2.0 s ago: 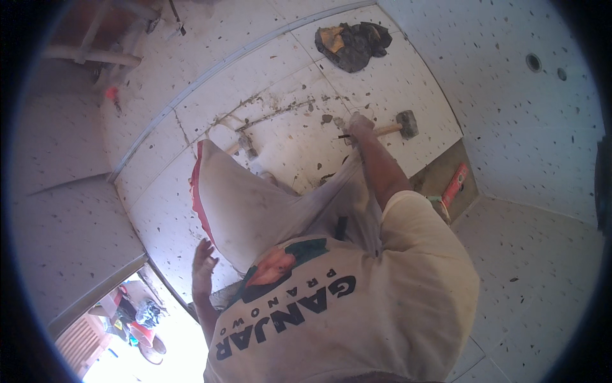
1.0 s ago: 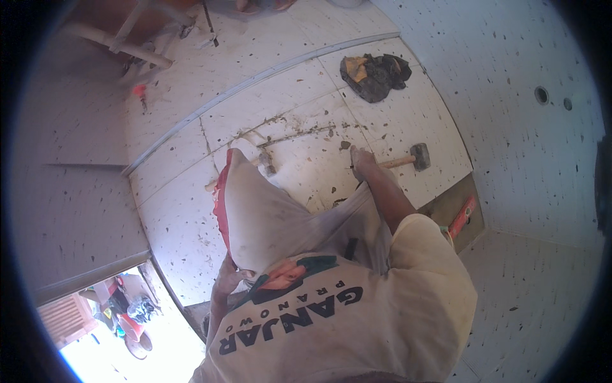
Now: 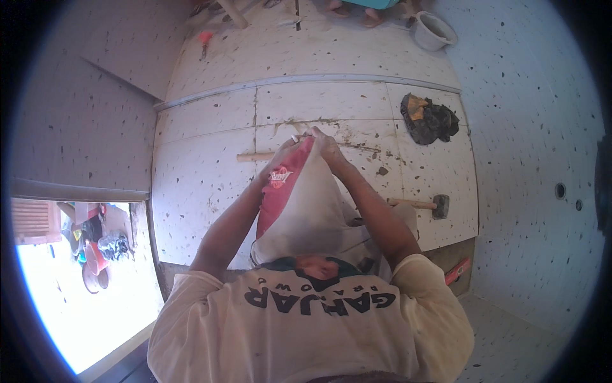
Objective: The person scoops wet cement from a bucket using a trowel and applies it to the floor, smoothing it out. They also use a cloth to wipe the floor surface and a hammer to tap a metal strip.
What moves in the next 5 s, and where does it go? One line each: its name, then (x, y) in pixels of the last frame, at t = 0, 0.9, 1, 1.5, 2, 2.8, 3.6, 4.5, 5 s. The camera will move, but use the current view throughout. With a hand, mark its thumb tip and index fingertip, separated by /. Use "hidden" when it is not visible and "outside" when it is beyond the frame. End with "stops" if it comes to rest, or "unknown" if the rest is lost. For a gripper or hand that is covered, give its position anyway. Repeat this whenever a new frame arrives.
black and orange cloth: (428, 119) (428, 119) (428, 119) (428, 119) (422, 115) (308, 136) (268, 115) (370, 118) (477, 179)
short shiny metal strip: (354, 146) (354, 146) (354, 146) (354, 146) (354, 146) hidden (320, 157) (317, 186) (317, 186)
left hand: (300, 149)/(303, 147) (244, 39)/(236, 39) (247, 49)/(241, 50) (261, 77)/(256, 66) (301, 160)/(303, 147) (285, 115)/(296, 115) (244, 86)/(255, 83) (360, 96)/(365, 97) (340, 158)/(341, 150)
right hand: (298, 149)/(304, 138) (371, 194)/(381, 184) (373, 196)/(382, 185) (400, 167)/(418, 159) (400, 121)/(417, 122) (343, 138)/(343, 136) (345, 180)/(347, 177) (349, 134)/(367, 116) (485, 185)/(484, 183)

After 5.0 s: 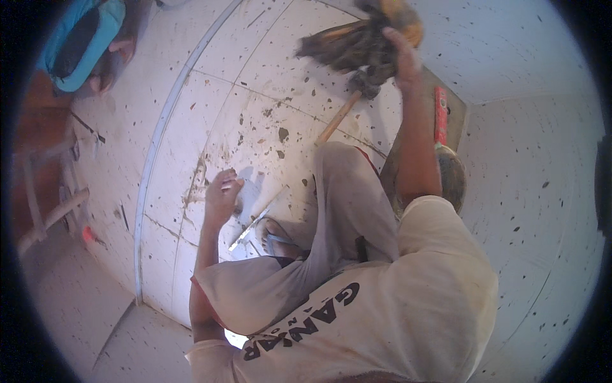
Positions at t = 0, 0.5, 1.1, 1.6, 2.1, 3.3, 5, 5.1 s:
black and orange cloth: (368, 40) (388, 66) (307, 95) (311, 76) (232, 155) outside (248, 32) (223, 58)
rubber mallet with wooden handle: (346, 108) (346, 108) (316, 152) (302, 168) stops
left hand: (239, 184)/(233, 174) (261, 225)/(255, 217) (258, 220)/(257, 218) (259, 221)/(257, 217) (238, 224)/(231, 219) (184, 92)/(157, 97) (186, 81)/(163, 89) (186, 79)/(162, 88)
right hand: (384, 31)/(380, 26) (378, 61)/(394, 63) (305, 114)/(314, 94) (322, 64)/(328, 63) (236, 152)/(237, 135) (290, 14)/(293, 1) (241, 36)/(259, 15) (215, 76)/(224, 50)

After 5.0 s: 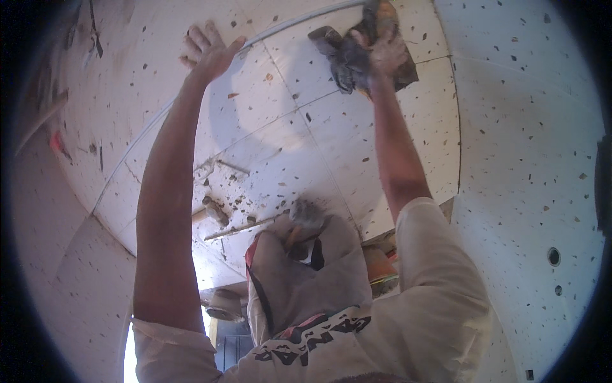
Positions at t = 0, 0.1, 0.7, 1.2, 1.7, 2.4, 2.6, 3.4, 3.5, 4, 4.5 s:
black and orange cloth: (365, 56) (312, 72) (328, 60) (435, 143) (401, 186) (369, 213) stops
cement bucket with yellow handle: (381, 268) (381, 268) (381, 268) (381, 268) (381, 268) (381, 268) (374, 286) (381, 296) (387, 293) (427, 251) (424, 203)
wooden-handled trowel: hidden hidden hidden hidden hidden (359, 355) (359, 355) (359, 355) (359, 355) (359, 355) (428, 264)
left hand: (243, 39)/(206, 24) (245, 37)/(205, 21) (228, 33)/(194, 20) (213, 27)/(189, 14) (213, 198)/(197, 185) (269, 260)/(251, 239) (267, 263)/(251, 241) (266, 261)/(249, 235) (266, 261)/(248, 237) (265, 263)/(245, 241) (273, 262)/(242, 245)
right hand: (351, 34)/(392, 27) (282, 66)/(319, 41) (327, 50)/(343, 28) (442, 142)/(459, 139) (405, 190)/(419, 187) (391, 243)/(400, 233) (390, 268)/(396, 261) (420, 297)/(417, 293) (429, 296)/(426, 292) (463, 257)/(462, 247) (424, 209)/(436, 200)

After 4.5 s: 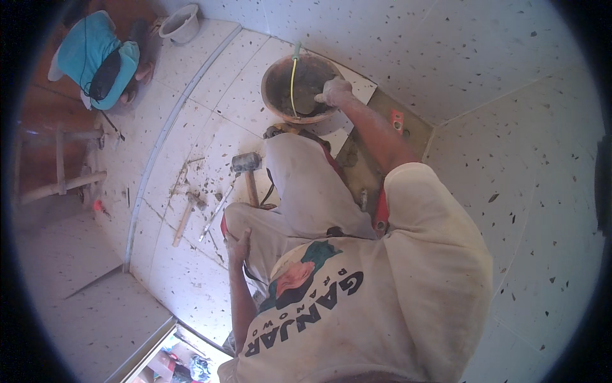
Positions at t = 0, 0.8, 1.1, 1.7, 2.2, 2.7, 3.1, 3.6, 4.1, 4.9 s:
wooden-handled trowel: (319, 98) (392, 106) (393, 120) (377, 135) (367, 168) (360, 154) (357, 147) (369, 135) (366, 139) (365, 147)
right hand: (320, 96)/(330, 88) (400, 123)/(394, 122) (388, 123)/(390, 121) (373, 143)/(372, 144) (368, 174)/(363, 176) (361, 158)/(355, 164) (355, 150)/(351, 159) (363, 138)/(358, 145) (366, 142)/(358, 147) (368, 151)/(362, 158)

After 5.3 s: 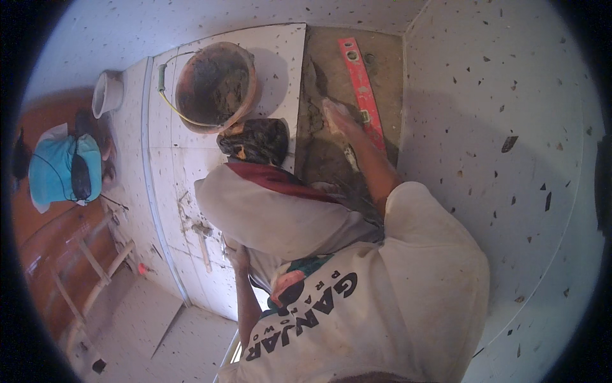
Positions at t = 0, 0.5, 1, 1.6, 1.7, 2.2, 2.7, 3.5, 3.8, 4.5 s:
wooden-handled trowel: (323, 97) (318, 93) (318, 88) (322, 57) (321, 54) (313, 64) (329, 71) (320, 64) (326, 65) (331, 46)
right hand: (323, 101)/(322, 110) (325, 97)/(319, 106) (328, 93)/(318, 100) (326, 60)/(327, 70) (322, 56)/(323, 66) (315, 74)/(318, 75) (325, 82)/(329, 85) (324, 81)/(329, 79) (327, 77)/(333, 76) (338, 54)/(341, 51)

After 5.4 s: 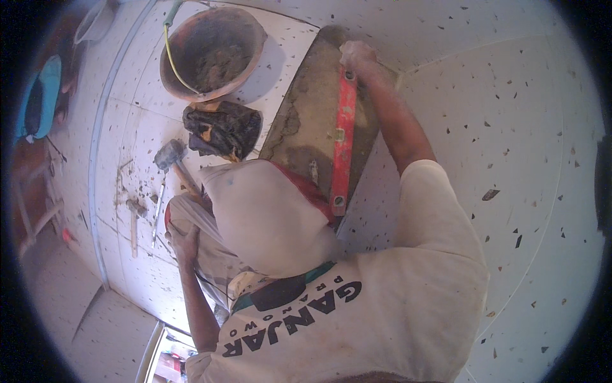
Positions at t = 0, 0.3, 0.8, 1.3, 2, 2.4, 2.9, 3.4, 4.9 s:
black and orange cloth: (223, 129) (223, 129) (223, 129) (215, 120) (203, 122) (202, 121) (202, 124) (202, 124) (206, 119)
wooden-handled trowel: (339, 45) (334, 56) (319, 88) (296, 127) (293, 129) (300, 131) (333, 87) (321, 130) (337, 76)
red spirit level: (344, 134) (344, 134) (344, 134) (344, 134) (344, 134) (344, 134) (344, 134) (344, 134) (329, 95)
rubber mallet with wooden handle: (178, 168) (178, 168) (178, 168) (178, 168) (178, 168) (178, 168) (169, 164) (165, 145) (163, 138)
left hand: (197, 224)/(167, 221) (198, 224)/(168, 220) (219, 169)/(207, 146) (222, 134)/(206, 115) (211, 133)/(193, 117) (210, 135)/(191, 118) (191, 169)/(173, 165) (172, 147)/(165, 147) (199, 120)/(173, 121)
right hand: (350, 57)/(347, 54) (344, 70)/(344, 67) (334, 104)/(336, 100) (312, 141)/(318, 139) (309, 141)/(310, 134) (322, 135)/(319, 122) (351, 112)/(354, 93) (337, 153)/(337, 132) (329, 106)/(345, 99)

